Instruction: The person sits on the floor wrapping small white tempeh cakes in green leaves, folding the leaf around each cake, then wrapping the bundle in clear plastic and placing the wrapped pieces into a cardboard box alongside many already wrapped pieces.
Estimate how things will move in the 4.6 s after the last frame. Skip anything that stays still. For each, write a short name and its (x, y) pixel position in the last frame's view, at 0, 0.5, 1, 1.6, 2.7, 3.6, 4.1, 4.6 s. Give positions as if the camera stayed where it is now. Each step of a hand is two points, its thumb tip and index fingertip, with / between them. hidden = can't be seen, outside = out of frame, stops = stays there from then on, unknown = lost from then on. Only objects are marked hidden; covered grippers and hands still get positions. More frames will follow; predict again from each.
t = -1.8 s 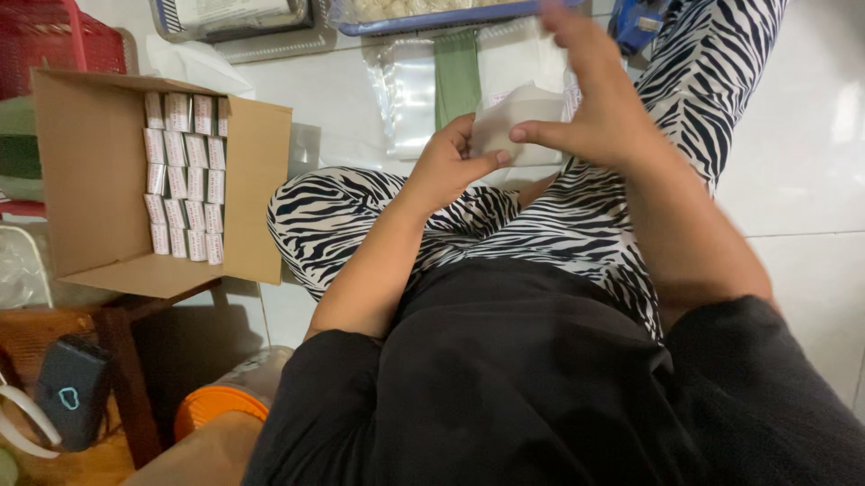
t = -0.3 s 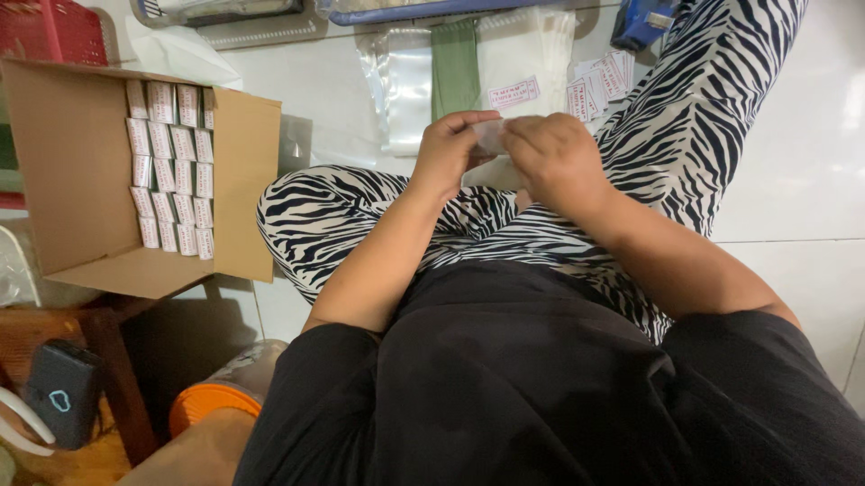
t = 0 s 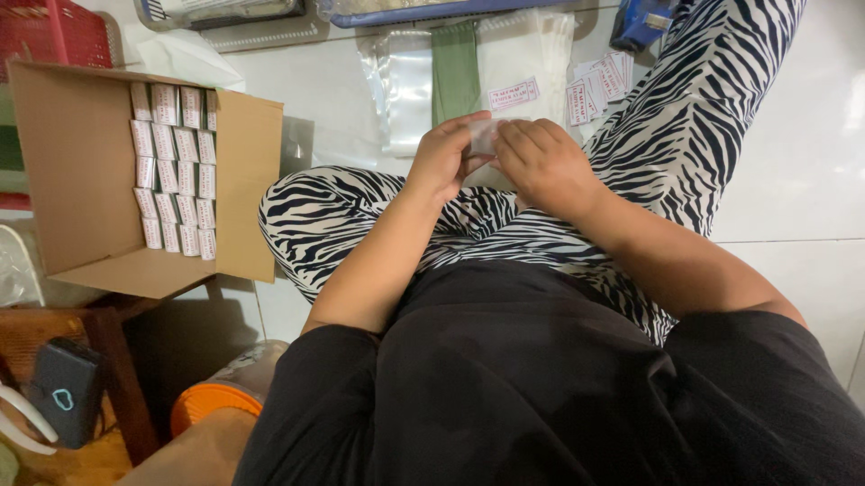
small white cake: hidden (514, 124) (521, 124) (498, 98) (486, 128) (510, 143) hidden hidden
translucent white wrapping sheet: (485, 139) (513, 138) (523, 136) (501, 107) (491, 138) (513, 140) hidden hidden
green leaf wrapper: (456, 70) (456, 70) (453, 91) (498, 118) (493, 140) (512, 133) (535, 138) (520, 142)
left hand: (473, 131)/(489, 115) (471, 111)/(490, 119) (452, 75)/(430, 76) (467, 103)/(490, 77) (485, 126)/(497, 106) (512, 152)/(516, 122) (531, 164)/(533, 128) (520, 165)/(513, 137)
right hand: (511, 177)/(498, 137) (520, 135)/(507, 119) (535, 129)/(519, 118) (510, 105)/(509, 73) (525, 117)/(533, 93) (506, 186)/(514, 170) (534, 156)/(534, 125) (526, 168)/(537, 138)

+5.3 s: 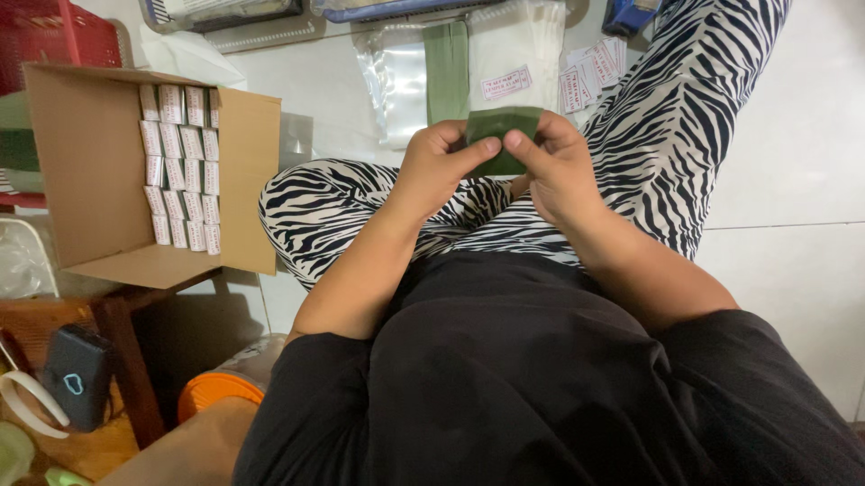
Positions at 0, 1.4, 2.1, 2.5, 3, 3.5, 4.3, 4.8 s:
green leaf wrapper: (503, 135) (473, 121) (475, 120) (482, 116) (529, 71) (522, 83) (491, 110) (486, 121)
left hand: (492, 144)/(496, 131) (465, 141)/(458, 100) (457, 132)/(465, 108) (401, 75)/(370, 71) (377, 65)/(378, 69) (395, 74)/(390, 75) (491, 115)/(468, 109) (481, 108)/(464, 102)
right hand: (515, 137)/(511, 125) (479, 125)/(475, 100) (484, 113)/(480, 113) (489, 110)/(483, 108) (541, 64)/(531, 66) (532, 77)/(521, 78) (504, 108)/(491, 105) (501, 115)/(485, 111)

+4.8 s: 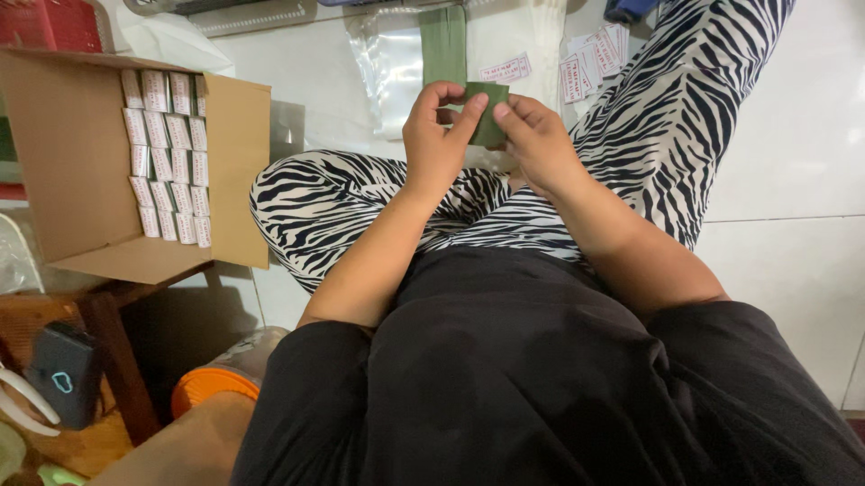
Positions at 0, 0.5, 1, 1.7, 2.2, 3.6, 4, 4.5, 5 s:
green leaf wrapper: (485, 113) (481, 106) (468, 116) (447, 130) (388, 90) (399, 88) (414, 94) (429, 103) (436, 101)
clear plastic sheet: hidden hidden hidden hidden (379, 58) (380, 54) (389, 56) (399, 59) (396, 58)
white label with red print: hidden hidden hidden hidden hidden (501, 68) (467, 67) (448, 94) (439, 98)
left hand: (481, 100)/(463, 93) (471, 116)/(466, 93) (464, 126)/(459, 93) (444, 130)/(433, 100) (377, 89)/(370, 69) (385, 88)/(374, 68) (405, 96)/(391, 69) (428, 103)/(414, 74) (431, 101)/(414, 72)
right hand: (501, 108)/(484, 103) (490, 105)/(478, 97) (476, 120)/(465, 109) (477, 135)/(480, 129) (518, 50)/(530, 38) (510, 77)/(509, 57) (472, 78)/(474, 70) (460, 95)/(465, 100) (447, 99)/(454, 97)

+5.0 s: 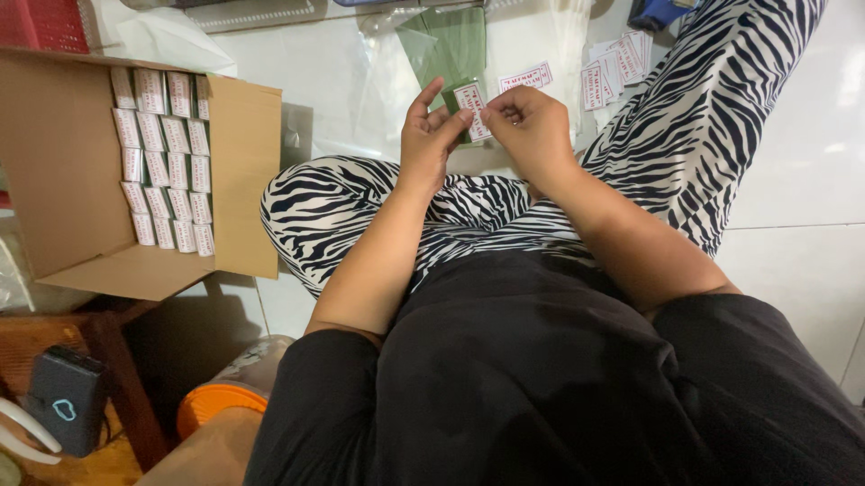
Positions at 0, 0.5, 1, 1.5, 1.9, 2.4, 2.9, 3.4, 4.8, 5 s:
green leaf wrapper: (466, 112) (465, 114) (478, 123) (513, 135) (545, 144) (534, 142) (533, 153) (543, 150) (500, 116) (498, 110)
clear plastic sheet: (432, 70) (434, 70) (451, 75) (508, 122) (547, 132) (536, 129) (533, 153) (543, 150) (500, 116) (498, 110)
white label with red print: (473, 111) (469, 116) (478, 122) (514, 138) (544, 152) (542, 141) hidden hidden hidden hidden
left hand: (463, 114)/(442, 81) (467, 118)/(441, 80) (478, 123)/(467, 93) (511, 131)/(508, 111) (533, 138)/(534, 116) (523, 131)/(522, 120) (504, 134)/(515, 133) (539, 175)/(530, 136) (498, 125)/(488, 94) (494, 120)/(483, 86)
right hand: (484, 113)/(490, 111) (483, 115)/(485, 110) (508, 115)/(483, 103) (569, 129)/(588, 60) (549, 136)/(552, 119) (540, 177)/(540, 169) (546, 172)/(551, 141) (557, 168)/(564, 141) outside outside/(683, 6)

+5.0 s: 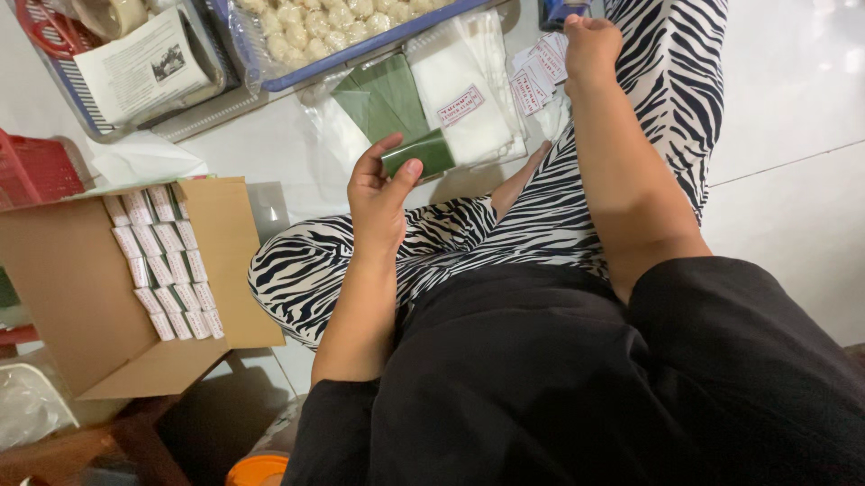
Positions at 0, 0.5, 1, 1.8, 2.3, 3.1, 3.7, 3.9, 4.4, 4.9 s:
green leaf wrapper: (416, 155) (426, 161) (419, 175) (421, 186) (447, 199) (466, 206) (466, 227) (462, 225) (369, 219) (69, 232)
clear plastic sheet: (416, 155) (426, 161) (419, 175) (421, 186) (447, 199) (466, 206) (466, 227) (462, 225) (369, 219) (69, 232)
white label with red print: hidden hidden hidden hidden (442, 191) (466, 206) (464, 227) (459, 225) (358, 227) (64, 237)
left hand: (414, 166)/(399, 138) (425, 170)/(406, 141) (425, 189)/(403, 180) (429, 206)/(408, 185) (453, 239)/(418, 193) (451, 243)/(436, 233) (459, 257)/(440, 206) (459, 266)/(438, 208) (374, 249)/(342, 192) (78, 216)/(32, 224)
right hand: (570, 1)/(573, 8) (449, 157)/(445, 102) (467, 184)/(463, 133) (437, 189)/(440, 147) (461, 219)/(445, 169) (473, 249)/(475, 184) (474, 256)/(470, 197) (471, 254)/(465, 194) (400, 261)/(371, 179) (347, 209)/(333, 164)

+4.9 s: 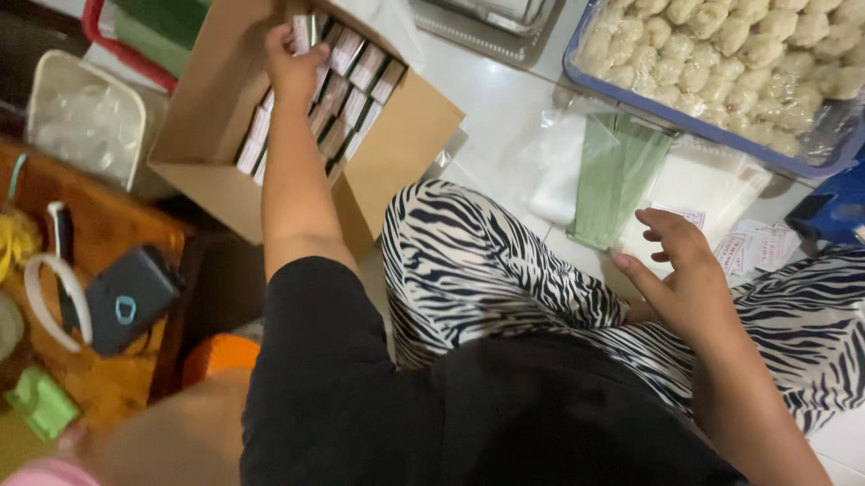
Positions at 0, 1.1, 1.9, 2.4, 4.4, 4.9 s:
translucent white wrapping sheet: (696, 203) (700, 236) (774, 265) (754, 249) hidden hidden
left hand: (332, 28)/outside (601, 154)/(606, 128) (766, 235)/(748, 241) (747, 236)/(727, 235) (678, 220)/(671, 223) (680, 234)/(676, 228)
right hand: (620, 260)/(643, 214) (720, 229)/(745, 236) (811, 252)/(795, 248) (752, 242)/(745, 241) unknown

